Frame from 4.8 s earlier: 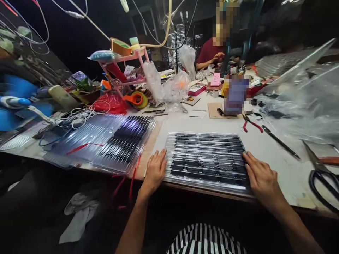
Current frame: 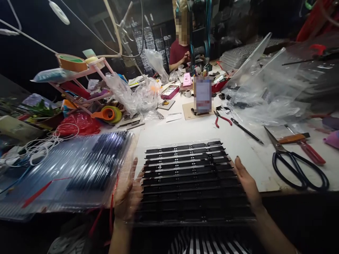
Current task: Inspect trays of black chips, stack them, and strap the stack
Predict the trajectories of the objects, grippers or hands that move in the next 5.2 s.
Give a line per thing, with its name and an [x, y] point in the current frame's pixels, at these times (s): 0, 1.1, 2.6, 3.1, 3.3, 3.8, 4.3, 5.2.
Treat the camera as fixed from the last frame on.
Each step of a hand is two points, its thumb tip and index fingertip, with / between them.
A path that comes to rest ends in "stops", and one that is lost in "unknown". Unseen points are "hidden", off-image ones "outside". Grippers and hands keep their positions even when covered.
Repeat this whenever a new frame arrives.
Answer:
clear tray of black chips: [186, 180] [186, 178] [183, 177] [184, 176] [185, 177] [181, 177] [184, 176] [183, 172]
left hand: [135, 178]/[136, 160] [138, 173]/[141, 161] [135, 181]/[135, 165] [138, 181]/[138, 164] [138, 181]/[138, 165] [136, 181]/[139, 167] [137, 180]/[139, 167] [140, 177]/[139, 164]
right hand: [235, 155]/[218, 154] [227, 162]/[220, 156] [228, 162]/[219, 152] [231, 161]/[221, 153] [231, 162]/[222, 155] [227, 162]/[220, 155] [230, 162]/[221, 153] [224, 162]/[215, 156]

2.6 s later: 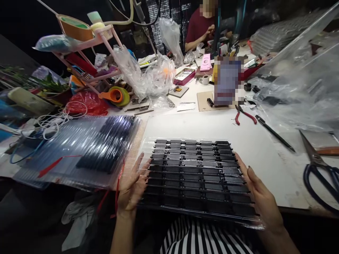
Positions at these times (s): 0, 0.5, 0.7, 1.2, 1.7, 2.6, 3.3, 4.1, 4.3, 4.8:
clear tray of black chips: [193, 176] [194, 175] [196, 176] [191, 175] [194, 174] [193, 170] [195, 173] [191, 164] [189, 162] [192, 165]
right hand: [250, 168]/[238, 154] [253, 167]/[240, 156] [254, 168]/[240, 158] [249, 168]/[238, 157] [253, 168]/[240, 155] [244, 168]/[232, 158] [243, 173]/[236, 162] [239, 167]/[229, 161] [238, 167]/[226, 162] [242, 168]/[231, 160]

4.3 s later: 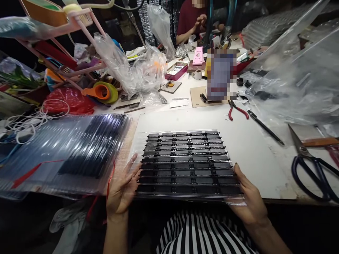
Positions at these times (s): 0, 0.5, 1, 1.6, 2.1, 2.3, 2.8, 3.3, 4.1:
left hand: [133, 173]/[134, 155] [133, 173]/[135, 156] [132, 175]/[134, 157] [130, 173]/[133, 157] [114, 175]/[121, 157] [125, 177]/[129, 158] [129, 183]/[133, 158] [129, 184]/[133, 158] [133, 176]/[135, 160]
right hand: [232, 164]/[221, 160] [236, 165]/[226, 157] [240, 167]/[228, 157] [235, 166]/[230, 153] [245, 167]/[226, 154] [245, 166]/[227, 153] [244, 168]/[230, 155] [244, 168]/[229, 156] [233, 170]/[225, 158]

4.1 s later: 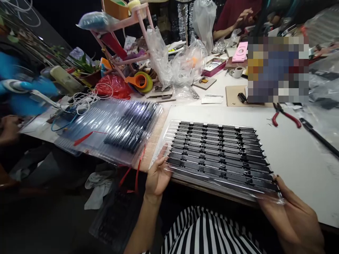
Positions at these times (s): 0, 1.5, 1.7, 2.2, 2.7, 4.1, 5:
clear tray of black chips: [215, 154] [217, 144] [217, 143] [219, 147] [218, 146] [220, 143] [227, 140]
left hand: [165, 157]/[166, 144] [169, 155]/[169, 142] [170, 155]/[168, 141] [169, 155]/[174, 147] [168, 154]/[174, 146] [165, 152]/[176, 149] [170, 145]/[177, 154]
right hand: [273, 177]/[265, 163] [282, 169]/[271, 156] [284, 169]/[275, 159] [282, 172]/[272, 157] [283, 174]/[268, 163] [288, 175]/[267, 170] [311, 176]/[285, 175]

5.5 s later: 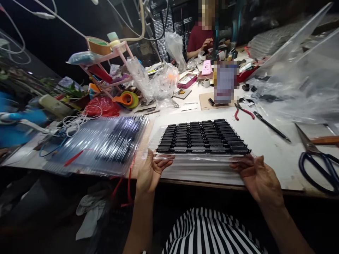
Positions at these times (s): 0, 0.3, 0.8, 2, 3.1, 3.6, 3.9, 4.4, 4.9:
clear tray of black chips: [196, 138] [197, 140] [197, 138] [189, 153] [195, 152] [194, 153] [190, 152] [193, 152] [196, 151]
left hand: [153, 148]/[160, 156] [151, 149]/[158, 156] [152, 148]/[159, 155] [169, 178]/[162, 164] [150, 143]/[149, 135] [146, 152]/[147, 144] [146, 152]/[148, 145] [150, 147]/[150, 141] [150, 145]/[151, 138]
right hand: [259, 156]/[242, 158] [257, 156]/[243, 157] [257, 156]/[244, 157] [237, 145]/[231, 139] [259, 162]/[248, 155] [235, 146]/[234, 136] [224, 142]/[222, 133] [223, 130]/[221, 121] [239, 151]/[233, 138]

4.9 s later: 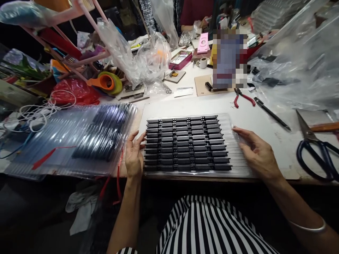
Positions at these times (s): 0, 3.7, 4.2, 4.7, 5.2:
clear tray of black chips: [192, 145] [187, 133] [196, 139] stops
clear ribbed plastic lid: [74, 138] hidden hidden [187, 137] [196, 141]
right hand: [239, 143]/[233, 129] [248, 148]/[238, 137] unknown

